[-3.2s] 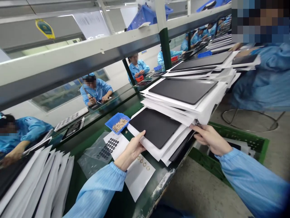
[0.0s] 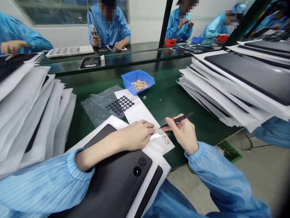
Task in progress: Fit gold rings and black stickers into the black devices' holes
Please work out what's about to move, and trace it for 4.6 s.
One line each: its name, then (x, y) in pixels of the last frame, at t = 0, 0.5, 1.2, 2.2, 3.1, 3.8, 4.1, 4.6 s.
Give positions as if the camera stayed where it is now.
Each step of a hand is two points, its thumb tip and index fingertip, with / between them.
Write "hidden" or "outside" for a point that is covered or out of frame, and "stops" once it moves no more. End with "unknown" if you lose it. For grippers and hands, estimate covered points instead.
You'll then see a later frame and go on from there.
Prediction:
black tweezers: (178, 120) (175, 140) (168, 145) (176, 152) (175, 160) (144, 69) (124, 81) (111, 107)
gold ring: (158, 131) (153, 159) (143, 163) (145, 162) (141, 164) hidden hidden hidden
left hand: (151, 135)/(155, 135) (147, 131)/(152, 132) (120, 180)/(142, 172) (127, 177)/(143, 165) (125, 167)/(133, 151) (124, 171)/(135, 155) (103, 121)/(106, 121) (103, 118)/(104, 114)
right hand: (165, 119)/(171, 122) (168, 133)/(167, 141) (161, 141)/(162, 148) (165, 149)/(167, 151) (160, 160)/(161, 163) (139, 70)/(139, 68) (121, 85)/(123, 88) (108, 110)/(112, 111)

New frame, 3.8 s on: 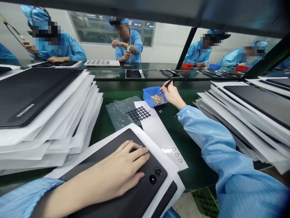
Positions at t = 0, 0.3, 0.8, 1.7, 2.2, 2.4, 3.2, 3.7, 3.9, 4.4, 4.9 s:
black tweezers: (166, 86) (148, 93) (130, 113) (130, 107) (128, 109) (128, 108) (170, 157) (166, 157) (165, 160) (197, 152) (188, 158)
left hand: (143, 173)/(153, 161) (126, 124)/(127, 124) (122, 121)/(123, 119) (125, 110)/(126, 111) (126, 111)/(128, 114) (127, 112)/(127, 115) (144, 179)/(151, 162) (146, 184)/(155, 177) (146, 181)/(154, 178) (141, 181)/(160, 175) (142, 185)/(159, 176)
right hand: (161, 86)/(161, 85) (145, 97)/(146, 99) (127, 115)/(130, 117) (130, 110)/(129, 111) (127, 112)/(128, 116) (129, 112)/(130, 116) (165, 171)/(169, 176) (161, 168)/(165, 173) (163, 168)/(174, 174) (179, 147)/(173, 165) (166, 160)/(168, 163)

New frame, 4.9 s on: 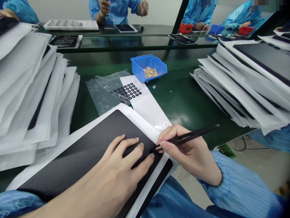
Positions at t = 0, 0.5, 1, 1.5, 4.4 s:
black tweezers: (187, 137) (186, 137) (185, 136) (189, 140) (186, 115)
left hand: (135, 169)/(153, 157) (136, 169)/(153, 157) (138, 171)/(153, 157) (137, 167)/(141, 167) (150, 125)/(150, 120)
right hand: (161, 142)/(163, 145) (160, 141)/(162, 146) (159, 142)/(162, 147) (165, 148)/(167, 154) (178, 111)/(177, 114)

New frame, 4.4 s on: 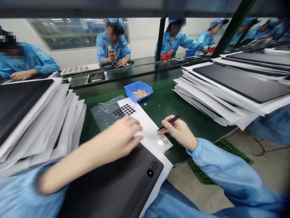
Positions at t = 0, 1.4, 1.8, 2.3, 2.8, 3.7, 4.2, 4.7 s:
black tweezers: (169, 124) (174, 147) (175, 146) (178, 147) (183, 152) (188, 135) (136, 79) (131, 73)
gold ring: (159, 134) (155, 164) (155, 164) (155, 164) (155, 166) (159, 151) hidden hidden
left hand: (138, 134)/(140, 131) (142, 185)/(161, 171) (141, 186)/(161, 171) (141, 185)/(158, 171) (152, 179)/(158, 166) (146, 185)/(153, 164) unknown
right hand: (161, 121)/(164, 124) (168, 144)/(169, 149) (166, 144)/(170, 150) (166, 149)/(169, 151) (170, 154)/(172, 153) (173, 135)/(176, 137) (138, 83)/(138, 81) (132, 83)/(131, 86)

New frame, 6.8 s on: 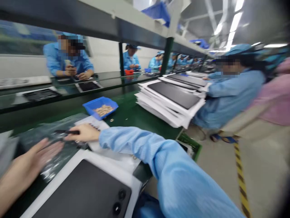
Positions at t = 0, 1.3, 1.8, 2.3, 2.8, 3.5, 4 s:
black tweezers: (68, 132) (67, 135) (68, 136) (68, 132) (73, 133) (128, 172) (126, 175)
clear plastic bag: (50, 145) (58, 141) (58, 141) (59, 139) (57, 147) (54, 148) (54, 148)
round black sticker: hidden hidden hidden hidden (72, 149) (123, 194) (123, 195)
right hand: (67, 140)/(74, 139) (66, 140)/(72, 142) (68, 140)/(72, 143) (64, 139)/(71, 138) (75, 145)/(81, 147) (130, 188)/(129, 192) (129, 187)/(131, 191)

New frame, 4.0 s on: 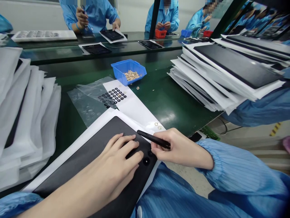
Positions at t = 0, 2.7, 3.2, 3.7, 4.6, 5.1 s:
black tweezers: (154, 139) (171, 125) (173, 112) (175, 102) (180, 118) (166, 138)
gold ring: hidden hidden hidden (159, 123) (159, 133) (144, 158)
right hand: (156, 150)/(159, 153) (158, 131)/(161, 134) unknown

